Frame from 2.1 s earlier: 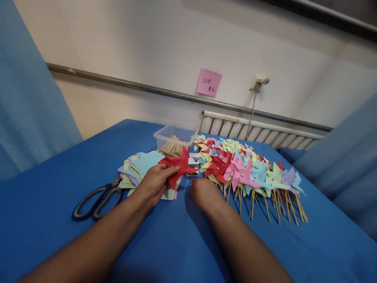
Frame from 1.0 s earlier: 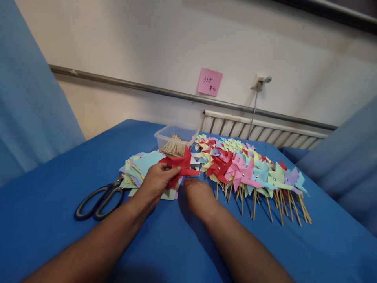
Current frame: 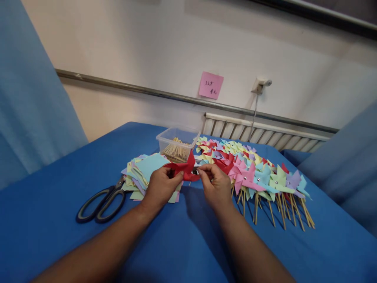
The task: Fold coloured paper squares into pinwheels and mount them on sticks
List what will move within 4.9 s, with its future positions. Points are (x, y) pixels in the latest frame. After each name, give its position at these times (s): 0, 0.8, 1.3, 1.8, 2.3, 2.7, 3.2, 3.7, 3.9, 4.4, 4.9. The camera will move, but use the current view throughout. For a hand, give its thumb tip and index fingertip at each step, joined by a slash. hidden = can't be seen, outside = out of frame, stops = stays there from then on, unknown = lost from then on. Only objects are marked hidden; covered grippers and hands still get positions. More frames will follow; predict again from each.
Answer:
red paper pinwheel: (184, 170) (186, 172) (186, 172) (185, 171) (187, 170) (187, 171) (190, 177) (188, 173) stops
small metal thumbtack: (196, 171) (190, 176) (189, 176) (188, 175) (189, 176) hidden hidden hidden hidden hidden hidden
left hand: (186, 173)/(184, 171) (192, 176)/(190, 176) (192, 176)/(190, 175) (190, 175)/(189, 174) (190, 175)/(190, 175) (188, 177)/(188, 174) (186, 181)/(190, 178) (191, 177)/(190, 176) (193, 178)/(191, 175) (191, 178)/(190, 175) (188, 170)/(189, 175)
right hand: (201, 172)/(198, 170) (195, 175)/(190, 177) (194, 176)/(192, 179) (193, 176)/(191, 179) (193, 177)/(191, 179) (193, 177)/(191, 180) (194, 178)/(193, 182) (192, 175)/(197, 169) (191, 175)/(191, 175) (190, 177)/(190, 174) (199, 175)/(192, 172)

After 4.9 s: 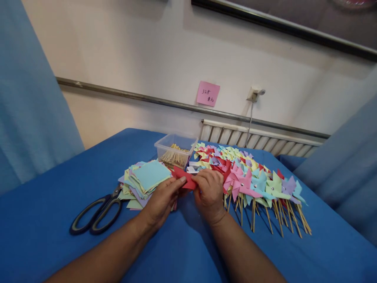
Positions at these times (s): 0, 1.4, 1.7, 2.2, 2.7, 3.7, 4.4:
red paper pinwheel: (186, 180) (188, 199) (189, 199) (189, 197) (179, 186) (187, 183) (187, 184)
left hand: (186, 179)/(188, 183) (191, 200)/(191, 200) (191, 199)/(189, 200) (190, 198)/(192, 200) (185, 184)/(184, 185) (189, 182)/(185, 186) (191, 184)/(188, 188)
right hand: (197, 183)/(191, 180) (168, 156)/(173, 157) (168, 154)/(173, 154) unknown

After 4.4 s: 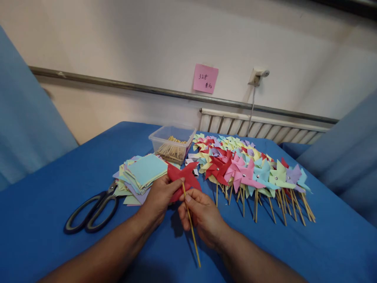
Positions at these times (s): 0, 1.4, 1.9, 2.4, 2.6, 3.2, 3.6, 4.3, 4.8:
wooden stick: (191, 225) (167, 251) (186, 222) (194, 215) (194, 213) (193, 211) stops
right hand: (185, 193)/(182, 200) (162, 241)/(155, 247) (178, 203)/(178, 200) (188, 191)/(184, 200) (188, 189)/(186, 198) (187, 191)/(188, 199) stops

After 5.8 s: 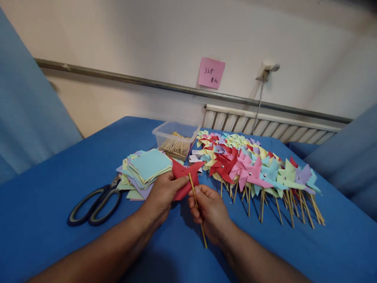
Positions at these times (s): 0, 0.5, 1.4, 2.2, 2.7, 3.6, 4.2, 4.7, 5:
red paper pinwheel: (187, 176) (187, 177) (188, 176) (189, 175) (186, 169) (194, 166) (187, 169) (181, 164) (181, 166)
wooden stick: (198, 211) (198, 210) (199, 209) (202, 207) (196, 202) (199, 201) (197, 202) (189, 197) (185, 201)
left hand: (192, 177)/(190, 179) (192, 177)/(190, 179) (194, 176)/(189, 178) (196, 174)/(187, 172) (189, 167)/(184, 167) (183, 163)/(178, 158) unknown
right hand: (193, 185)/(191, 195) (193, 186)/(191, 195) (192, 187)/(194, 197) (192, 185)/(195, 194) (187, 186)/(192, 193) (197, 180)/(193, 188) (192, 180)/(187, 189) (184, 188)/(184, 192) (178, 192)/(182, 197)

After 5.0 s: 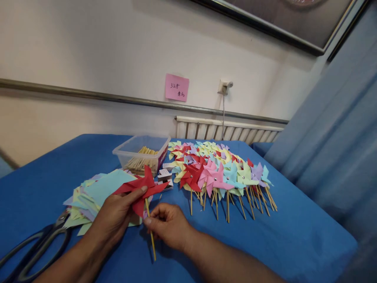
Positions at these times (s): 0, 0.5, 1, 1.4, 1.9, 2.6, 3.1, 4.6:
red paper pinwheel: (145, 189) (144, 189) (146, 188) (188, 172) (200, 174) (197, 174) (197, 174) (199, 178)
wooden stick: (150, 227) (148, 229) (151, 225) (187, 205) (204, 202) (202, 198) (202, 199) (204, 206)
small metal thumbtack: hidden hidden hidden (188, 172) (201, 174) (198, 174) (198, 174) (200, 178)
left hand: (150, 188)/(146, 188) (150, 189)/(146, 189) (152, 187)/(149, 191) (156, 190)/(158, 187) (164, 199)/(163, 197) (170, 210)/(169, 209) (171, 216)/(171, 215) (163, 140)/(124, 107)
right hand: (140, 220)/(148, 223) (136, 222)/(146, 224) (140, 217)/(149, 223) (184, 199)/(186, 208) (202, 196)/(200, 200) (203, 197)/(203, 201) (202, 199)/(203, 204) (224, 148)/(240, 128)

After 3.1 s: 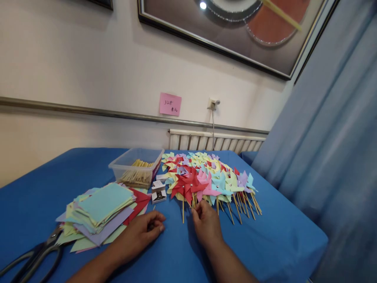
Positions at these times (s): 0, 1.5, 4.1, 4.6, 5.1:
left hand: (166, 225)/(166, 226) (161, 155)/(128, 130) unknown
right hand: (195, 209)/(196, 213) (213, 160)/(226, 142) outside/(203, 282) (254, 255)/(254, 250) (294, 228)/(290, 220)

